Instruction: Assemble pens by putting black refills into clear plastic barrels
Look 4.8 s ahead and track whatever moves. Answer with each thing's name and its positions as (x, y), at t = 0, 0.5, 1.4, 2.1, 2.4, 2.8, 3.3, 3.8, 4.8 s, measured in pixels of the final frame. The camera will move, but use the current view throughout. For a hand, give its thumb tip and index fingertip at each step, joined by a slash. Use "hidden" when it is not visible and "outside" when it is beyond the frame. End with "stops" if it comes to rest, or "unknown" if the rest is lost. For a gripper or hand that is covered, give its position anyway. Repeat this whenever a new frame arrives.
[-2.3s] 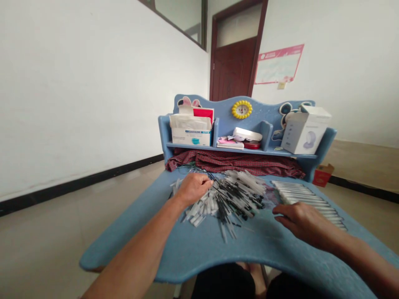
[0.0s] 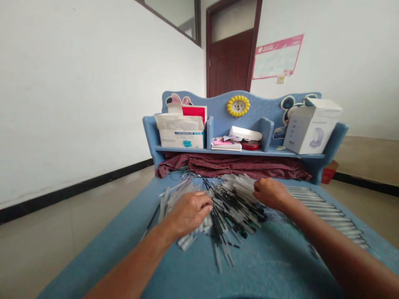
clear plastic pen barrel: hidden (248, 195) (253, 189) (248, 196) (247, 198) (250, 200) (259, 190) (256, 192) (257, 193)
black pen refill: hidden hidden hidden (229, 182) (225, 182) (234, 193) hidden hidden hidden
left hand: (211, 207)/(211, 214) (230, 224)/(229, 230) (235, 212)/(237, 218) (224, 182)/(222, 178) (226, 188)/(227, 183) (237, 198)/(239, 192) (201, 213)/(204, 220) (210, 204)/(211, 209) (195, 196)/(197, 200)
right hand: (257, 192)/(258, 194) (251, 201)/(248, 197) (255, 198)/(248, 195) (252, 201)/(247, 200) (251, 201)/(246, 202) (251, 203)/(245, 204) (258, 193)/(255, 194) (257, 196)/(253, 196) (258, 196)/(255, 197)

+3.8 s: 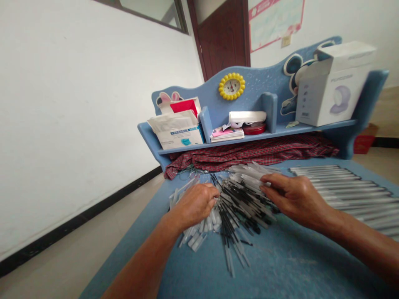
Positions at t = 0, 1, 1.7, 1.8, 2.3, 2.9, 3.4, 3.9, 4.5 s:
clear plastic pen barrel: (263, 184) (264, 184) (265, 181) (266, 181) (264, 183) (256, 193) (254, 196) (252, 198) (249, 195)
left hand: (215, 201)/(217, 206) (200, 194)/(203, 199) (253, 227)/(252, 229) (257, 232)/(256, 231) (254, 212)/(257, 212) (243, 198)/(244, 196) (243, 199)/(246, 199) (243, 202)/(249, 202) (244, 198)/(247, 199)
right hand: (264, 188)/(260, 188) (265, 188)/(263, 188) (266, 185)/(263, 184) (266, 185)/(262, 184) (264, 188)/(260, 187) (260, 196)/(256, 198) (260, 198)/(261, 206) (263, 200)/(262, 208) (258, 194)/(258, 198)

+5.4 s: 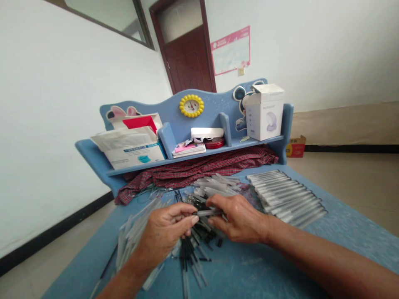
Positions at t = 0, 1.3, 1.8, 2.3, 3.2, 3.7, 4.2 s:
clear plastic pen barrel: (208, 213) (208, 218) (208, 218) (209, 219) (209, 217) (254, 180) (249, 163)
left hand: (197, 218)/(197, 214) (199, 225)/(200, 222) (199, 225)/(200, 222) (200, 225)/(201, 223) (201, 222)/(203, 223) (201, 220)/(204, 221) (200, 222)/(203, 225)
right hand: (214, 219)/(208, 210) (213, 223)/(209, 220) (215, 223)/(213, 222) (215, 224)/(215, 225) (217, 219)/(214, 224) (262, 180)/(262, 184) (248, 167)/(249, 167)

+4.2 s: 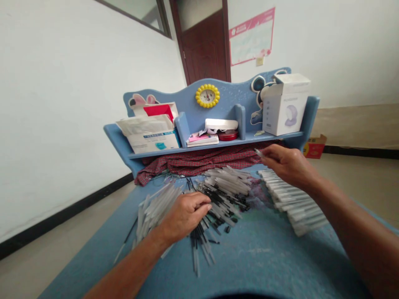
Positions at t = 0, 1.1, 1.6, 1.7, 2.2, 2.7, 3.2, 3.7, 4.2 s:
clear plastic pen barrel: (262, 155) (252, 181) (245, 189) (245, 189) (244, 189) (226, 189) (226, 195) (231, 206) (233, 214)
left hand: (209, 207)/(212, 209) (182, 206)/(185, 210) (182, 231)/(183, 225) (183, 233)/(184, 224) (181, 226)/(186, 225) (199, 219)/(199, 221) (208, 221)/(209, 222) (229, 237)/(230, 236) (232, 244)/(235, 243)
right hand: (261, 159)/(261, 160) (243, 169)/(250, 174) (235, 178)/(244, 182) (233, 180)/(245, 183) (234, 179)/(244, 184) (230, 186)/(233, 183) (225, 192)/(230, 193) (227, 206)/(232, 206) (230, 225)/(236, 227)

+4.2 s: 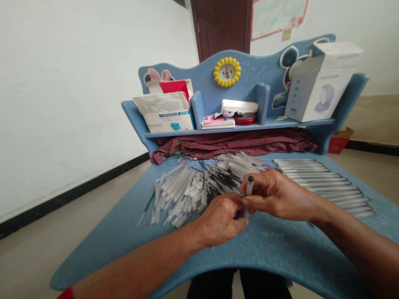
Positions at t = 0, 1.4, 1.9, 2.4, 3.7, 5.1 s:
clear plastic pen barrel: (248, 196) (237, 183) (293, 162) (292, 162) hidden hidden
left hand: (243, 223)/(248, 223) (229, 212)/(231, 211) (210, 179)/(206, 185) (193, 185)/(193, 190) (202, 184)/(200, 190) (221, 193)/(223, 198)
right hand: (246, 205)/(253, 208) (243, 190)/(239, 194) (307, 160)/(302, 166) (316, 166)/(309, 170) (255, 179)/(256, 182) (255, 172)/(244, 166)

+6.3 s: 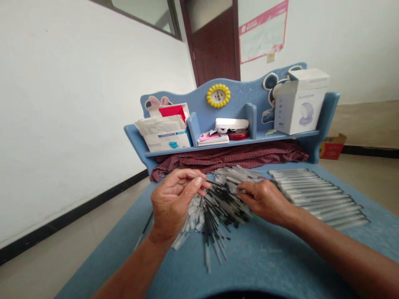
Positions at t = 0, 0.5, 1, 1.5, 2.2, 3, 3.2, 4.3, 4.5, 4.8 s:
clear plastic pen barrel: (240, 192) (240, 191) (245, 182) (244, 187) (235, 196) (232, 201) stops
black pen refill: (211, 183) (222, 191) hidden hidden hidden hidden hidden hidden hidden hidden
left hand: (202, 181)/(199, 179) (220, 192)/(222, 191) (240, 226)/(234, 227) (228, 209)/(229, 214) (225, 202)/(226, 204) (225, 207)/(225, 206) (226, 209)/(226, 209) (228, 205)/(226, 205) (226, 207)/(228, 201) (227, 204)/(228, 206)
right hand: (241, 194)/(238, 197) (239, 195)/(236, 199) (245, 186)/(243, 187) (244, 189)/(242, 191) (242, 197)/(245, 202) (244, 201)/(244, 207) (245, 204)/(244, 209) stops

